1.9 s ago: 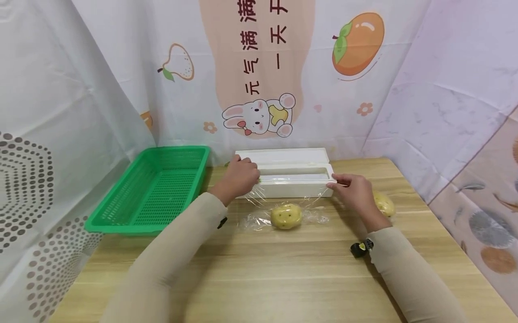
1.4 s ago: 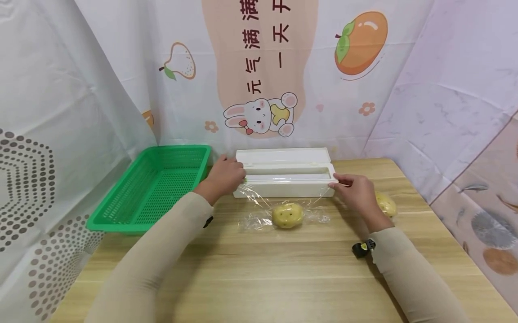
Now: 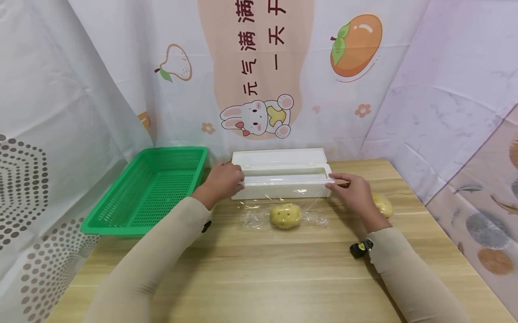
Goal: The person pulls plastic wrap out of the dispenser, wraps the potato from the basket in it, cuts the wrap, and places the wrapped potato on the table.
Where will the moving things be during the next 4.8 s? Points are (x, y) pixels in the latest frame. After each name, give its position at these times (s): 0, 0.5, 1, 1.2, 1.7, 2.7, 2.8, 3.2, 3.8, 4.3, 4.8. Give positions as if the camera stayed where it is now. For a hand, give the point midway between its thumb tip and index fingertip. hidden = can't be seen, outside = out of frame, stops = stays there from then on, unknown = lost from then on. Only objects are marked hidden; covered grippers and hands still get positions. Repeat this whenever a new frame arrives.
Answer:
yellow potato: (286, 216) (286, 216) (286, 216) (286, 216) (286, 216) (286, 216) (286, 216) (286, 216) (285, 216) (285, 217) (285, 230)
clear plastic wrap sheet: (285, 202) (283, 203) (283, 205) (283, 208) (284, 212) (284, 214) (285, 215) (285, 215) (285, 216) (287, 217) (291, 234)
left hand: (240, 187) (239, 186) (237, 188) (236, 190) (234, 202) (235, 220) (236, 220) (237, 223) (270, 217) (273, 218) (276, 226)
right hand: (328, 180) (327, 183) (328, 185) (330, 188) (334, 200) (331, 220) (331, 221) (329, 217) (296, 207) (295, 213) (298, 233)

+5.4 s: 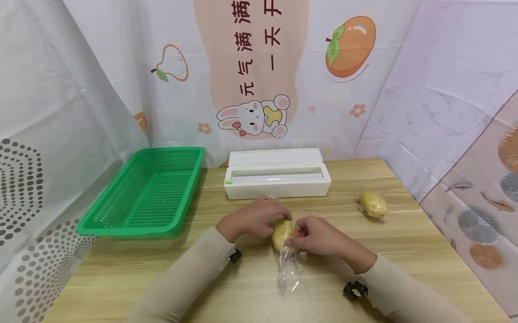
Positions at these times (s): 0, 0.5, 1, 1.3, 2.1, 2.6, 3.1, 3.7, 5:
left hand: (278, 225) (274, 233) (272, 250) (275, 258) (277, 255) (274, 253) (279, 250) (279, 239) (279, 238)
right hand: (291, 245) (290, 245) (299, 242) (299, 253) (291, 262) (285, 256) (285, 248) (286, 239) (282, 236)

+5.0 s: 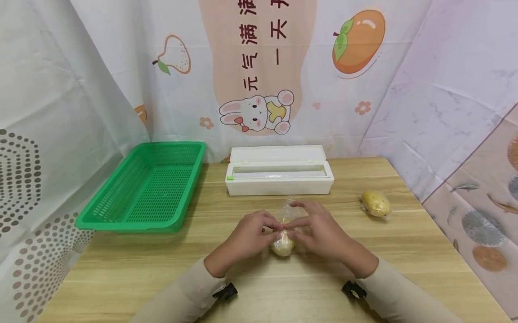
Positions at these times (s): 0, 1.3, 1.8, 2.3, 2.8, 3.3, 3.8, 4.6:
clear plastic wrap sheet: (284, 233) (281, 248) (282, 249) (284, 246) (285, 241) (283, 236) stops
left hand: (281, 236) (266, 238) (263, 250) (271, 251) (274, 246) (275, 242) (279, 232) (278, 232)
right hand: (285, 234) (294, 241) (289, 246) (286, 242) (287, 241) (285, 240) (288, 246) (289, 237)

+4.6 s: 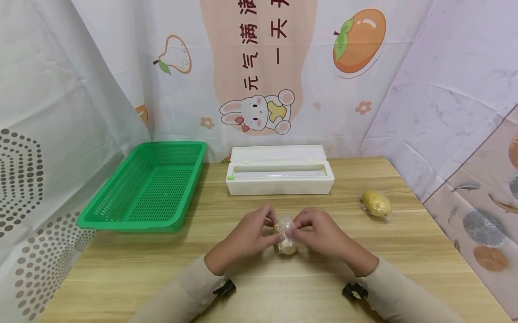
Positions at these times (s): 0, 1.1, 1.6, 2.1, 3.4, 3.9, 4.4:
yellow potato: (286, 239) (286, 239) (288, 238) (287, 236) (286, 224) (285, 233) (286, 233)
clear plastic wrap sheet: (286, 236) (286, 237) (288, 236) (287, 235) (286, 224) (285, 233) (286, 233)
left hand: (278, 231) (281, 233) (283, 234) (270, 226) (275, 219) (278, 229) (280, 230)
right hand: (289, 237) (285, 231) (289, 228) (290, 232) (290, 223) (289, 232) (292, 231)

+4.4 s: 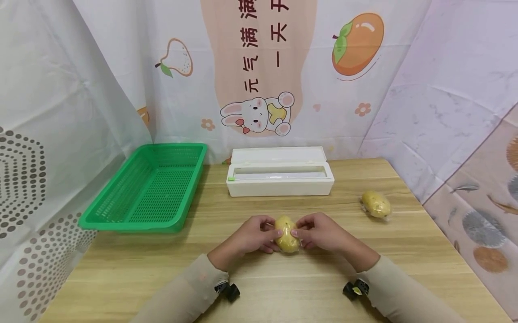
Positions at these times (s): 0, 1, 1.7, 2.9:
yellow potato: (286, 234) (305, 229) (328, 219) (357, 206)
clear plastic wrap sheet: (286, 234) (305, 229) (328, 219) (357, 206)
left hand: (280, 231) (298, 225) (324, 215) (352, 205)
right hand: (292, 232) (368, 185) (380, 196) (381, 197)

